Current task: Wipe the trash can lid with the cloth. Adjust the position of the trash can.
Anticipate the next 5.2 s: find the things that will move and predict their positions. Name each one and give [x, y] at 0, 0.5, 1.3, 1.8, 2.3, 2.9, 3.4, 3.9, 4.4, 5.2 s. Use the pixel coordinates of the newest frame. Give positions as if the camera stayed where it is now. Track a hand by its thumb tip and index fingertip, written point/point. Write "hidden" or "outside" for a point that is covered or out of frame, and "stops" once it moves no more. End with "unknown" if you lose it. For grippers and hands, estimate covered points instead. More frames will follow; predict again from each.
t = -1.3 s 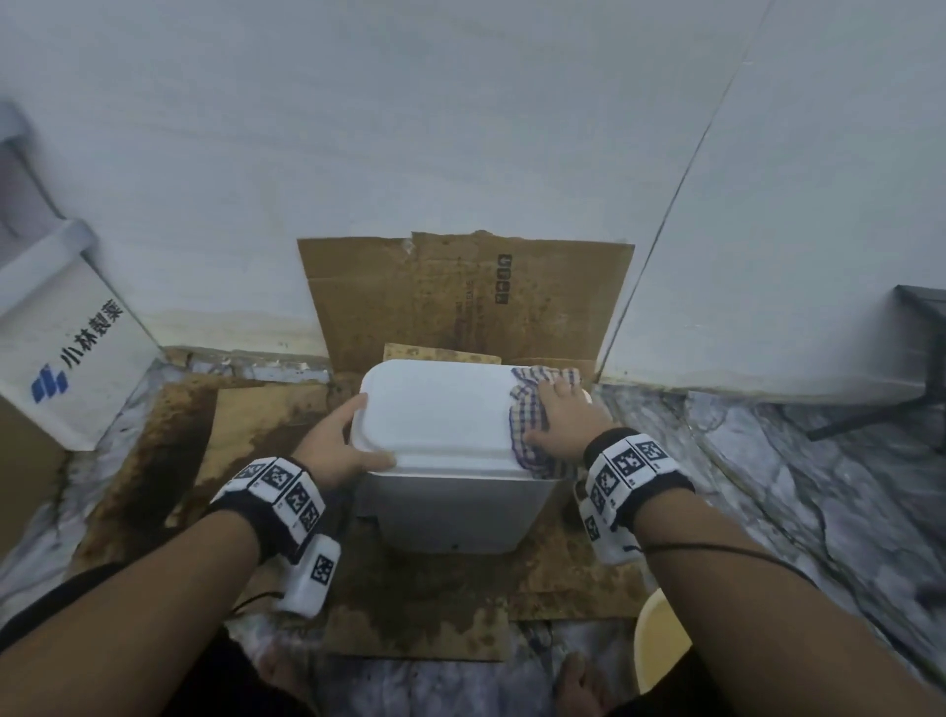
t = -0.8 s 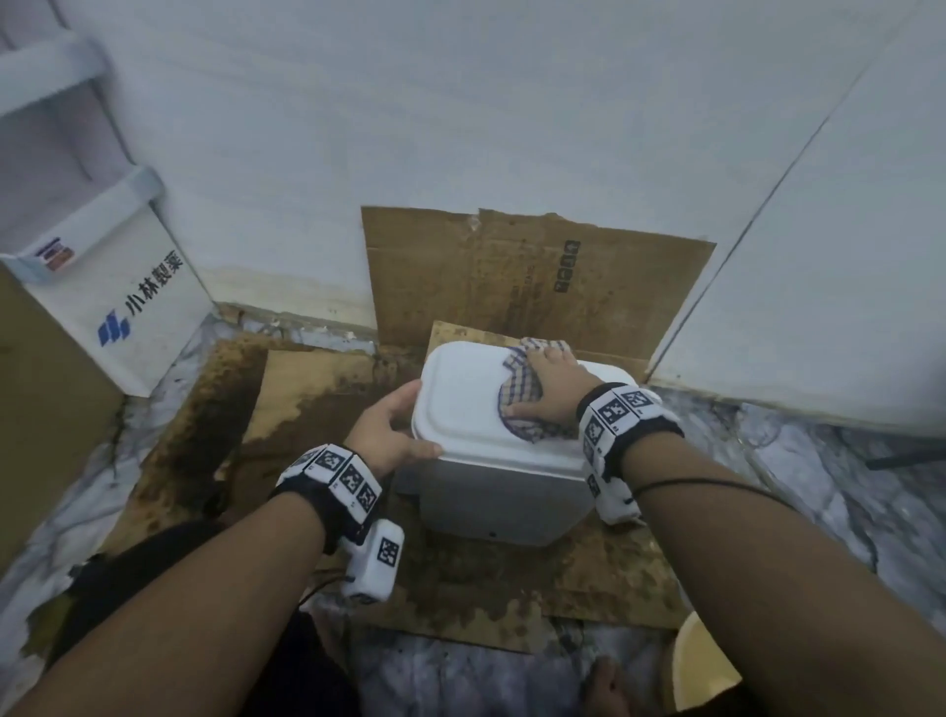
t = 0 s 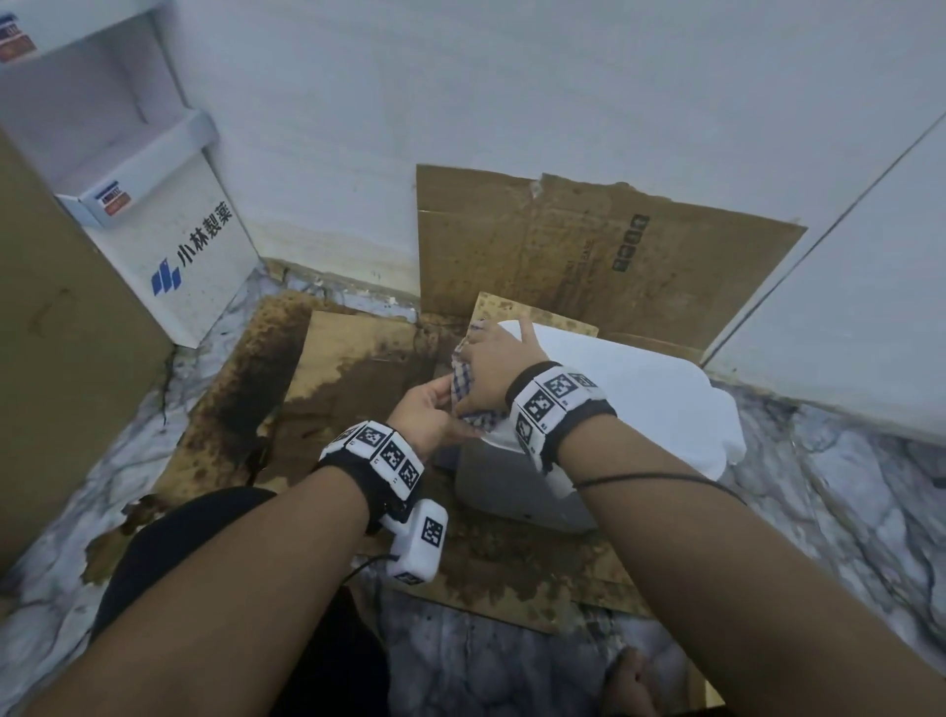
checkered cloth: [469, 381] [488, 387] [632, 416] [707, 441] [697, 415] [508, 362] [496, 379] hidden hidden hidden
left hand: [479, 440]/[488, 384] [477, 449]/[496, 384] [487, 428]/[488, 375] [485, 424]/[490, 372] [483, 424]/[488, 371] [486, 429]/[491, 368] [476, 448]/[505, 393] unknown
right hand: [446, 407]/[459, 353] [494, 454]/[477, 364] [627, 454]/[628, 394] [690, 471]/[705, 408] [676, 418]/[701, 372] [483, 374]/[506, 313] [525, 432]/[488, 372] unknown

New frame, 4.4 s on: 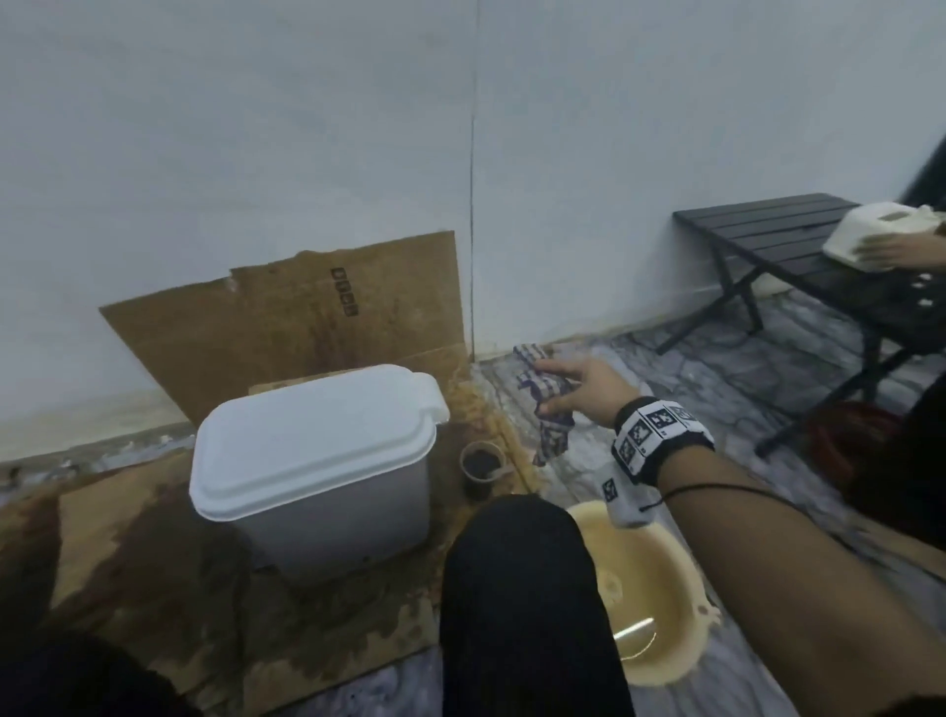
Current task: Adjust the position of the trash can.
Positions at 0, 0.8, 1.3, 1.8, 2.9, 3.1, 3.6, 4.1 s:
white lidded trash can: [318, 469] [318, 469] [318, 469] [318, 469] [312, 452] [298, 440] [291, 428] [306, 426]

